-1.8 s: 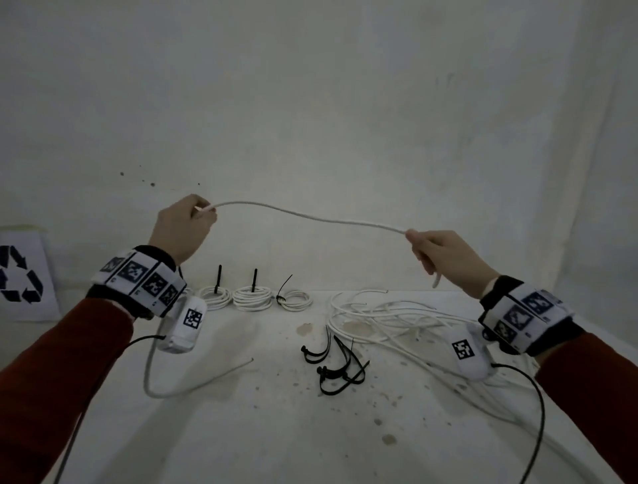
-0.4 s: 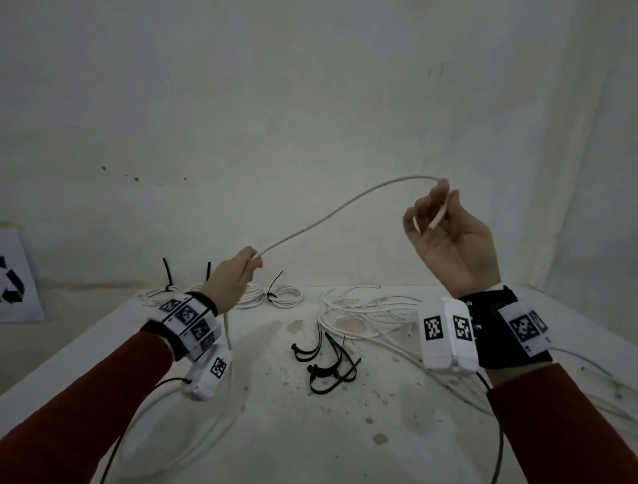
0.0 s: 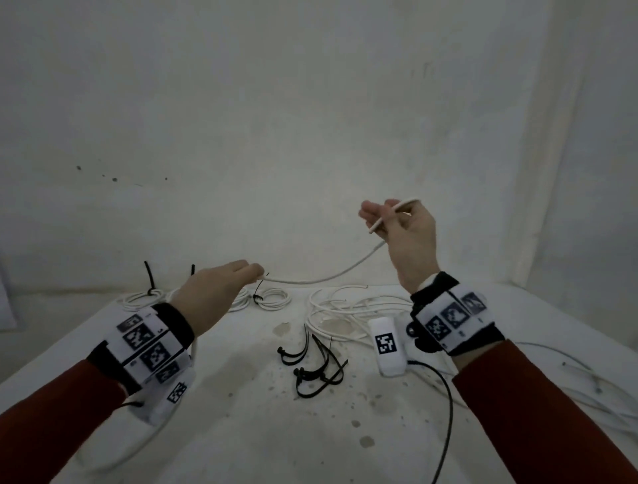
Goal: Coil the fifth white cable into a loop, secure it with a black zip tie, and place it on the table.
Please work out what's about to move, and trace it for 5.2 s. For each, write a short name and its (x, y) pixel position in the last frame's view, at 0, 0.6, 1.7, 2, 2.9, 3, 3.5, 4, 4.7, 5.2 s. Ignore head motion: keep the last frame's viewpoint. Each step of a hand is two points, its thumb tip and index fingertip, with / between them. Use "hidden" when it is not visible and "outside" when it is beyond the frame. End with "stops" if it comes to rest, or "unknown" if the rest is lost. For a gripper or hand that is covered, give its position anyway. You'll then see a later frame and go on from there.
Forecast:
white cable: (314, 280) (275, 266) (321, 195) (330, 227) (292, 269) (287, 272) (279, 263) (297, 257) (379, 227) (318, 269)
left hand: (235, 286)/(260, 278) (243, 242)/(243, 239) (234, 246)/(240, 242) (238, 263)/(257, 247) (280, 236)/(294, 250) (280, 235)/(285, 264) (277, 212)/(260, 250) (274, 224)/(265, 253) (218, 288)/(231, 279) (205, 283)/(208, 289)
right hand: (384, 207)/(388, 208) (300, 264)/(292, 293) (383, 187)/(363, 179) (380, 165)/(374, 158) (312, 226)/(310, 275) (308, 227)/(307, 269) (302, 229)/(297, 260) (323, 212)/(329, 245) (417, 184)/(411, 188) (307, 282)/(317, 289)

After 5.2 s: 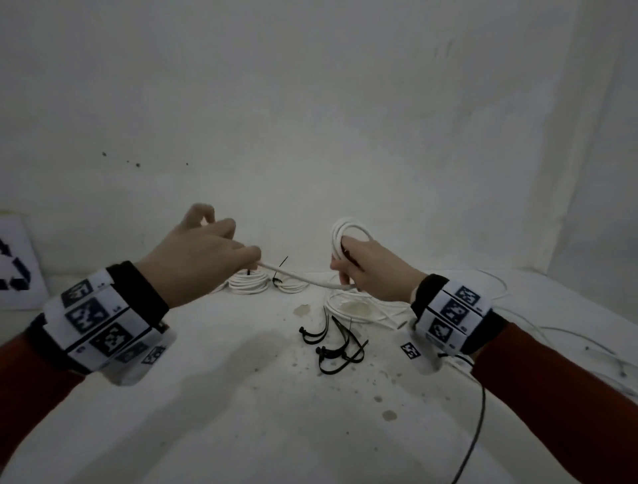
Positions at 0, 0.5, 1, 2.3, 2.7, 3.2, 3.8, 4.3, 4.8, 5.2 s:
white cable: (344, 250) (300, 271) (312, 259) (297, 244) (295, 251) (301, 293) (303, 312) (296, 335) (302, 332) (304, 333)
left hand: (235, 262)/(239, 267) (266, 260)/(291, 238) (294, 219)/(307, 236) (262, 216)/(276, 236) (259, 228)/(273, 247) (270, 259)/(294, 274) (279, 301)/(296, 293) (272, 305)/(287, 314) (288, 312)/(291, 311) (298, 315)/(302, 310)
right hand: (332, 262)/(342, 269) (312, 222)/(314, 287) (339, 207)/(328, 228) (306, 262)/(301, 248) (304, 259)/(302, 246) (314, 273)/(311, 269) (322, 291)/(310, 289) (314, 312)/(316, 319) (315, 307)/(305, 312) (314, 307)/(304, 307)

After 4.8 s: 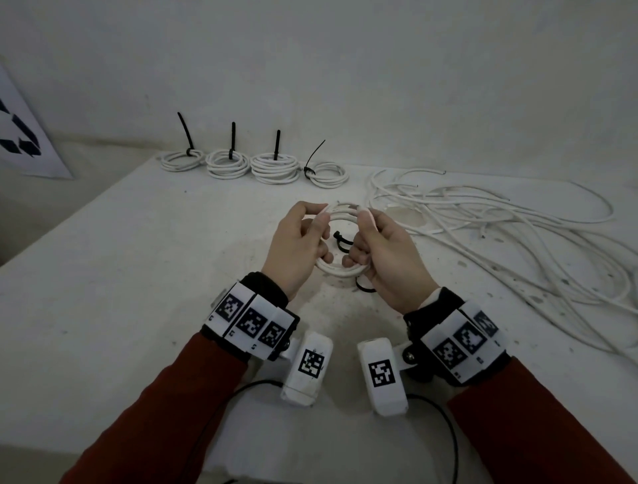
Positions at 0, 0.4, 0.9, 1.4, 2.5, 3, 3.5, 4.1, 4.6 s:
white cable: (340, 240) (343, 243) (348, 249) (335, 235) (346, 236) (297, 226) (301, 228) (333, 236) (351, 240)
black zip tie: (366, 289) (366, 289) (366, 289) (366, 289) (366, 289) (373, 289) (365, 230) (330, 213) (339, 190)
left hand: (324, 213)/(328, 213) (337, 219)/(344, 213) (344, 217)/(346, 211) (323, 197)/(328, 196) (321, 201)/(322, 225) (280, 193)/(282, 214) (280, 195)/(286, 216) (306, 208)/(304, 219) (348, 203)/(347, 221)
right hand: (361, 211)/(347, 216) (361, 210)/(346, 209) (369, 207)/(350, 221) (351, 216)/(357, 211) (364, 209)/(360, 211) (353, 279)/(382, 279) (360, 236)/(373, 238) (336, 229)/(339, 215) (348, 199)/(357, 194)

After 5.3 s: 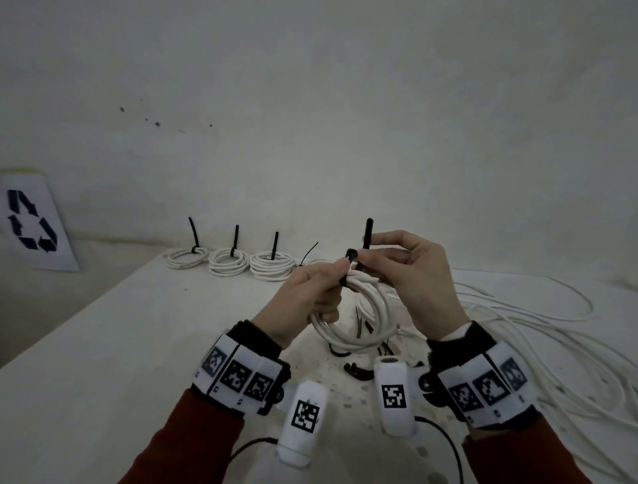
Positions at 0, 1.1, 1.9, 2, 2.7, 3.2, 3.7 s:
white cable: (354, 312) (374, 288) (364, 291) (362, 290) (329, 249) (319, 257) (309, 262)
black zip tie: (357, 253) (359, 245) (355, 249) (354, 248) (349, 236) (334, 242) (303, 222)
left hand: (349, 261)/(336, 288) (358, 241)/(374, 273) (357, 246)/(361, 276) (357, 245)/(358, 277) (348, 245)/(338, 236) (330, 243)/(332, 245) (298, 232)/(310, 245)
right hand: (360, 253)/(365, 242) (375, 247)/(375, 233) (370, 239)/(371, 227) (368, 243)/(368, 227) (380, 226)/(369, 259) (336, 261)/(335, 280) (337, 253)/(333, 249)

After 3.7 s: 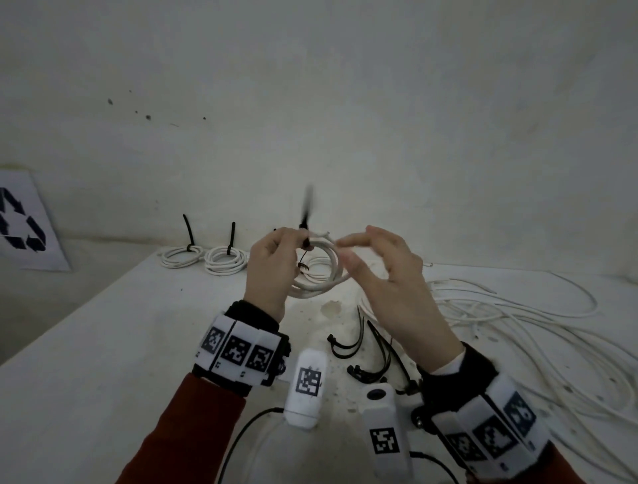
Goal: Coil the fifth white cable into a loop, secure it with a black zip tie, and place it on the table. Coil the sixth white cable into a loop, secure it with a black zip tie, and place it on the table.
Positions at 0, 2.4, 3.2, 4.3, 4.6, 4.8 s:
white cable: (315, 265) (172, 281) (164, 298) stops
black zip tie: (306, 222) (175, 259) (171, 265) stops
white cable: hidden hidden (474, 362) (439, 11) outside outside
left hand: (299, 231)/(312, 244) (162, 268)/(151, 274) (433, 322)/(443, 321) (312, 10)/(336, 30) outside (284, 42)/(309, 42)
right hand: (342, 253)/(337, 249) (193, 281)/(200, 279) (484, 378)/(498, 366) (620, 234)/outside outside outside

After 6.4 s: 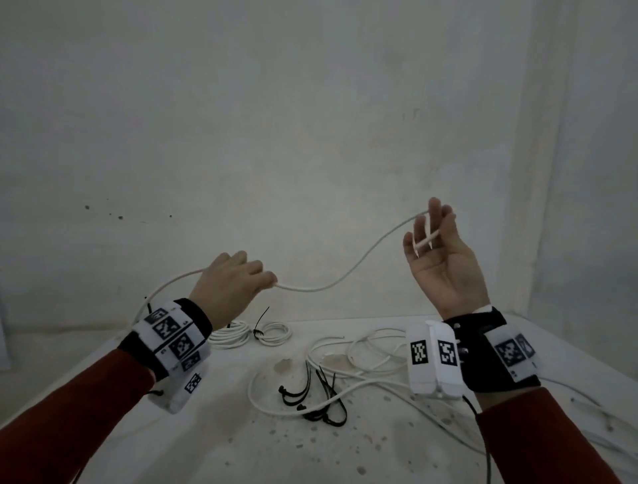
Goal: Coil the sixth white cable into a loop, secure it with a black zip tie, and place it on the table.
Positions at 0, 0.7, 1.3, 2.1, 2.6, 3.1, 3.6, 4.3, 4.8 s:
white cable: (319, 288) (302, 319) (329, 219) (327, 259) (300, 283) (287, 285) (357, 247) (387, 284) (327, 301)
left hand: (267, 284)/(265, 286) (259, 273)/(256, 281) (268, 243)/(288, 226) (300, 308)/(296, 301) (283, 255)/(293, 274) (283, 237)/(277, 272) (282, 277)/(291, 285) (287, 325)/(293, 326) (285, 276)/(289, 278)
right hand: (445, 215)/(443, 208) (335, 307)/(328, 313) (384, 221)/(361, 234) (310, 254)/(305, 265) (313, 230)/(315, 290) (299, 254)/(292, 281) (392, 228)/(388, 239) (392, 240)/(385, 244) (338, 297)/(327, 320)

